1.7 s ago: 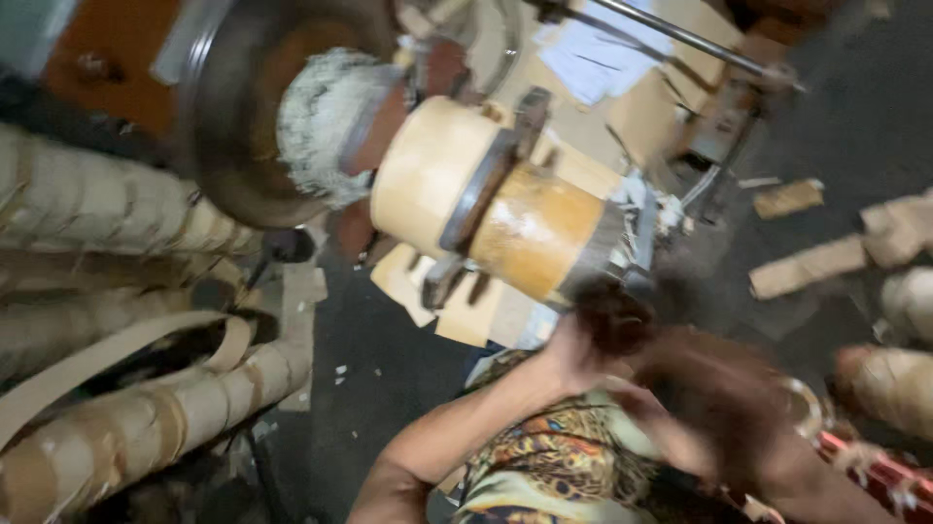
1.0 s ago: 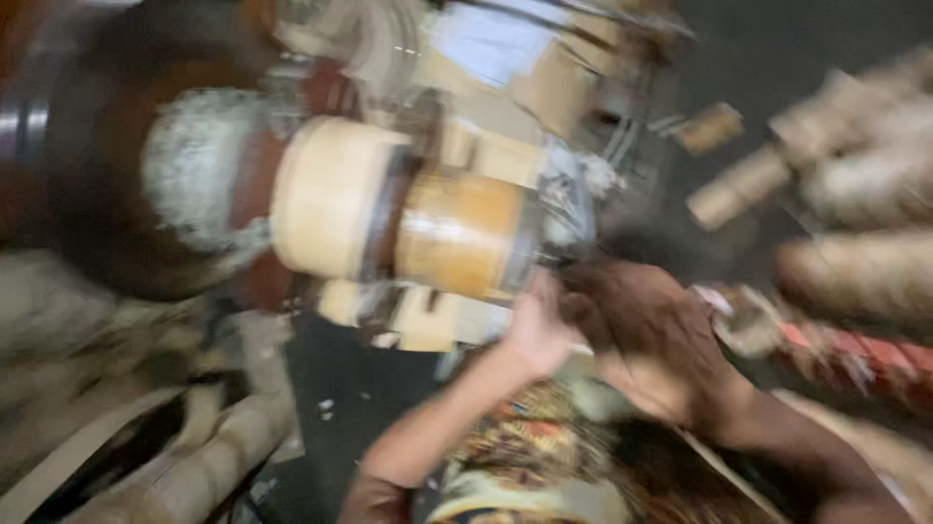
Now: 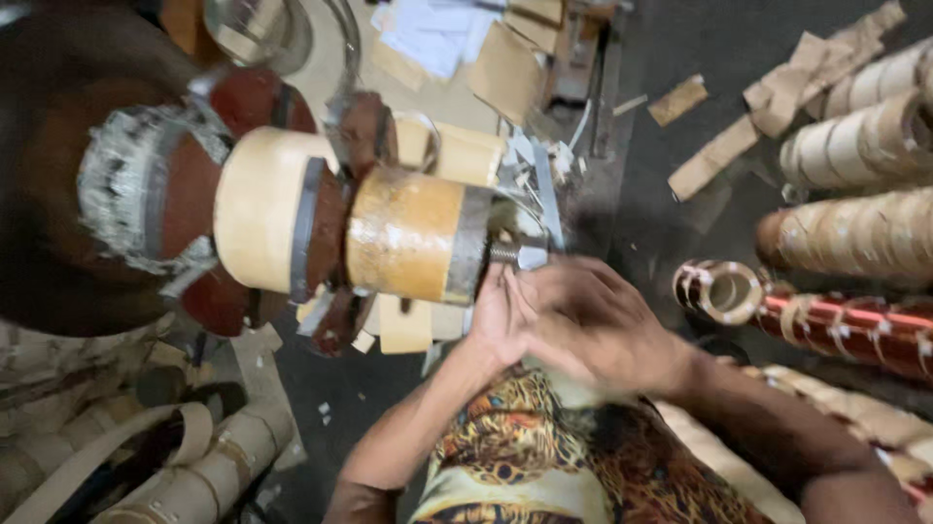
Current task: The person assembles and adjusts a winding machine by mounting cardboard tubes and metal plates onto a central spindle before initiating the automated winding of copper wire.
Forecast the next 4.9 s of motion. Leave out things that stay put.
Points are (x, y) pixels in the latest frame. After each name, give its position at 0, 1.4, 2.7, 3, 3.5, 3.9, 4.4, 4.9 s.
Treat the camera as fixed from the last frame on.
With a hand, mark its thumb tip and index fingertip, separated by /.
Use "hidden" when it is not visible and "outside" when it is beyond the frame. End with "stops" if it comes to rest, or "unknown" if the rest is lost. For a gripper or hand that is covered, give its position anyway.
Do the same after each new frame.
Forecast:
steel hex nut: (532, 258) (540, 281) hidden hidden hidden (464, 316) stops
small white tub: (509, 226) (509, 226) (535, 188) (497, 185) stops
yellow and grey spacer cylinder: (418, 236) (418, 236) (418, 236) (418, 236) (421, 289) (454, 275) (676, 313) (552, 189)
red slotted metal plate: (332, 226) (332, 226) (332, 226) (332, 226) (296, 291) (350, 261) (607, 278) (520, 195)
left hand: (501, 260)/(539, 262) (501, 263)/(532, 253) (477, 333)/(478, 314) (461, 337)/(446, 314) (349, 368)/(329, 373) (393, 340)/(381, 334) (573, 373)/(577, 286) (523, 272)/(551, 263)
right hand: (523, 334)/(532, 310) (540, 322)/(542, 301) (520, 221)/(552, 168) (517, 250)/(560, 192) (491, 320)/(475, 226) (475, 328)/(507, 228) (661, 369)/(722, 330) (531, 245)/(564, 130)

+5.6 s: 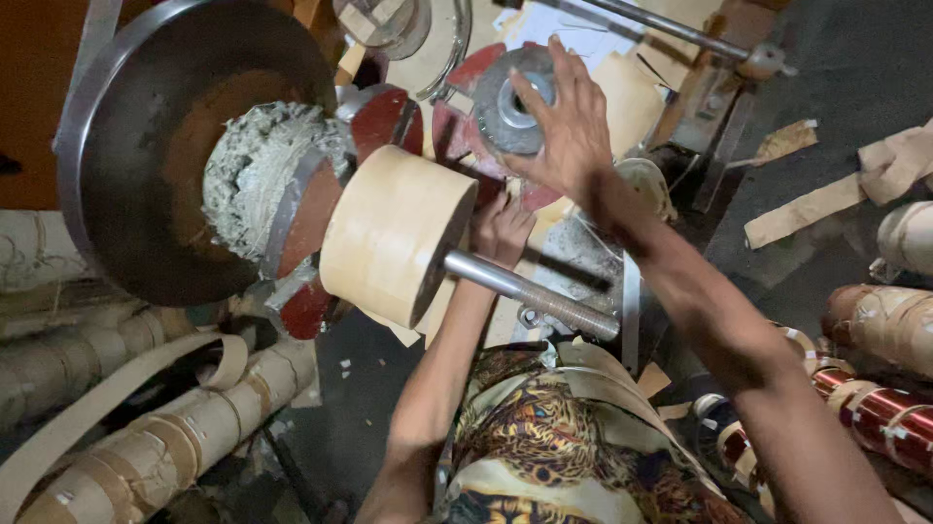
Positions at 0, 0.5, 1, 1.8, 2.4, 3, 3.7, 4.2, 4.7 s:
yellow and grey spacer cylinder: (516, 105) (494, 148) stops
cream paper-wrapped cylinder: (397, 236) (389, 233) (523, 279) (555, 297) (662, 332) stops
red slotted metal plate: (329, 208) (320, 205) (451, 271) (490, 278) (597, 278) stops
grey thread-wrapped hub: (262, 178) (262, 178) (262, 178) (262, 178) (283, 185) (288, 195) (313, 197) (347, 169) (315, 153)
left hand: (499, 200)/(520, 192) (321, 281)/(358, 220) (448, 327)/(471, 274) (346, 294)/(345, 271) (346, 221)/(351, 192) (394, 282)/(377, 270) (336, 271)/(240, 222) (392, 276)/(319, 260) (359, 256)/(309, 212)
right hand: (511, 171)/(516, 76) (443, 207)/(389, 130) (535, 258)/(503, 183) (633, 204)/(574, 193) (660, 279)/(630, 258) (644, 287)/(622, 275) (553, 363)/(550, 352) (414, 340)/(413, 312) (390, 242)/(409, 205)

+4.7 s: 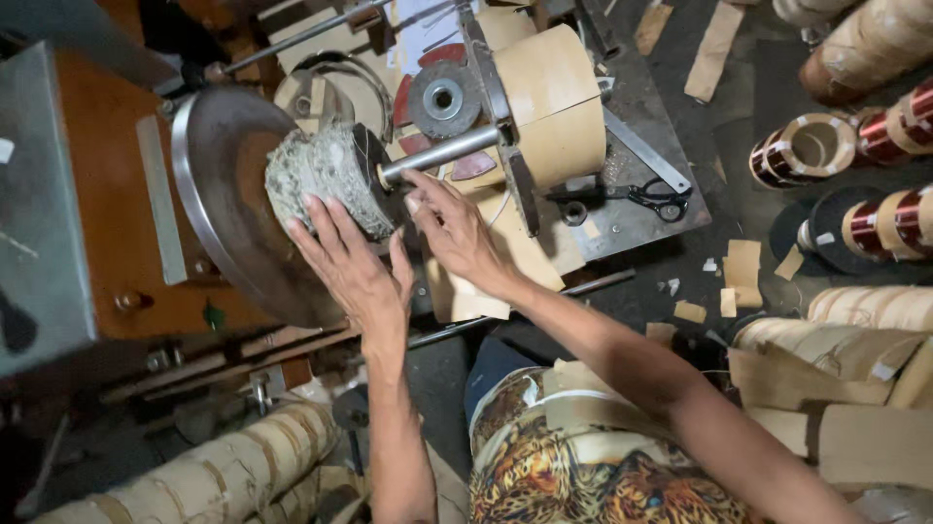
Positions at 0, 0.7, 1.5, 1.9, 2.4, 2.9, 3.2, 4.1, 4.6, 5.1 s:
grey thread-wrapped hub: (329, 183) (365, 182) (400, 158) (394, 158) (390, 164) (388, 174) (384, 172) (387, 169) (397, 172) (401, 175)
left hand: (398, 229)/(331, 193) (432, 224)/(373, 172) (464, 200)/(408, 140) (457, 202)/(401, 151) (453, 211)/(404, 161) (455, 214)/(402, 165) (455, 213)/(395, 168) (464, 210)/(402, 163) (474, 211)/(401, 144) (477, 213)/(407, 139)
right hand: (414, 203)/(409, 164) (433, 185)/(428, 169) (484, 154)/(485, 138) (469, 168)/(473, 167) (463, 163)/(461, 147) (456, 182)/(460, 170) (452, 185)/(451, 175) (456, 173)/(460, 162) (466, 167)/(468, 117) (453, 178)/(452, 171)

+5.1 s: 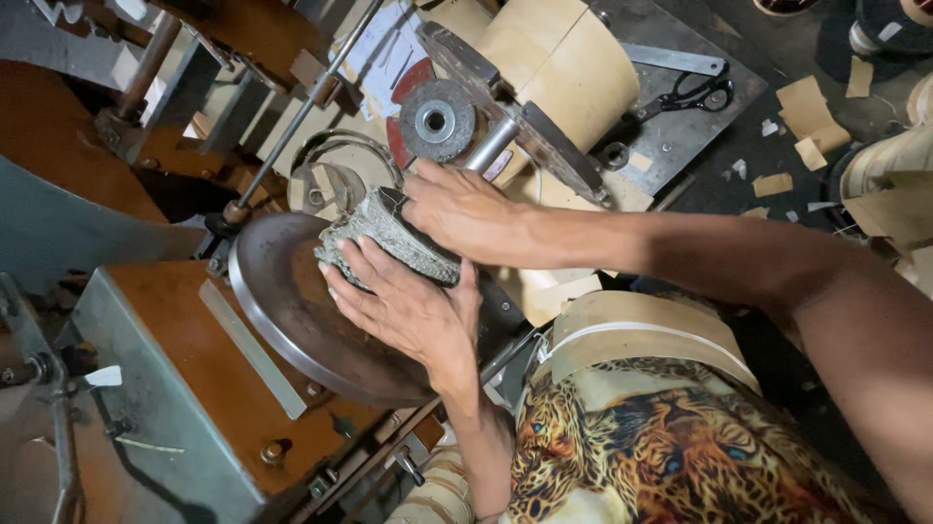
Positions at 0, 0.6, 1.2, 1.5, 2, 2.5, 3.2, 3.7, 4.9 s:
grey thread-wrapped hub: (386, 243) (387, 241) (390, 242) (389, 241) (377, 255) (385, 253) (299, 366) (285, 355) (292, 342)
left hand: (471, 250)/(356, 236) (473, 256)/(351, 234) (469, 255)/(347, 241) (468, 246)/(355, 250) (459, 249)/(353, 269) (464, 258)/(350, 267) (323, 338)/(246, 343) (308, 338)/(256, 375) (327, 328)/(299, 374)
right hand: (431, 223)/(427, 217) (464, 244)/(443, 230) (478, 220)/(466, 213) (431, 233)/(421, 224) (430, 231)/(419, 222) (425, 195)/(425, 190) (495, 275)/(508, 266) (508, 291)/(522, 279) (570, 200)/(556, 193)

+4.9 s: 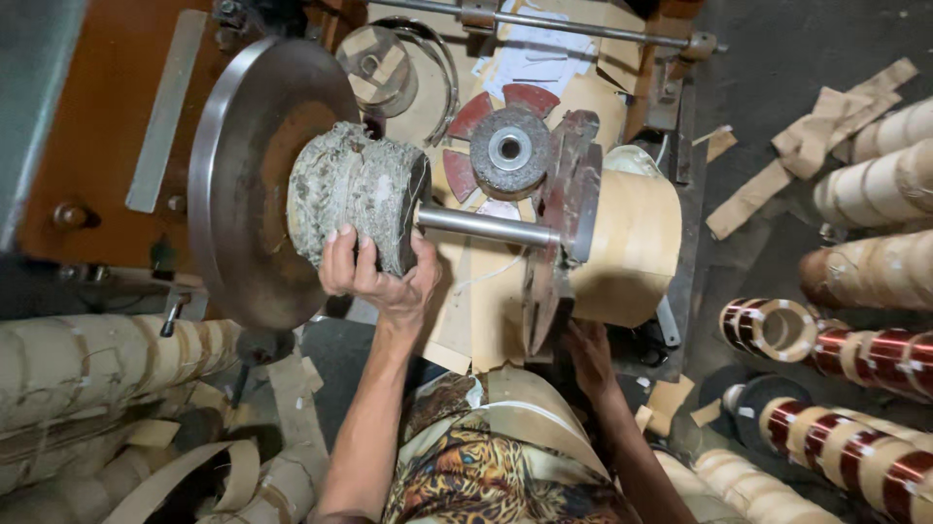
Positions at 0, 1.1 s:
left hand: (411, 231)/(367, 238) (427, 235)/(398, 228)
right hand: (562, 328)/(555, 314) (644, 286)/(640, 278)

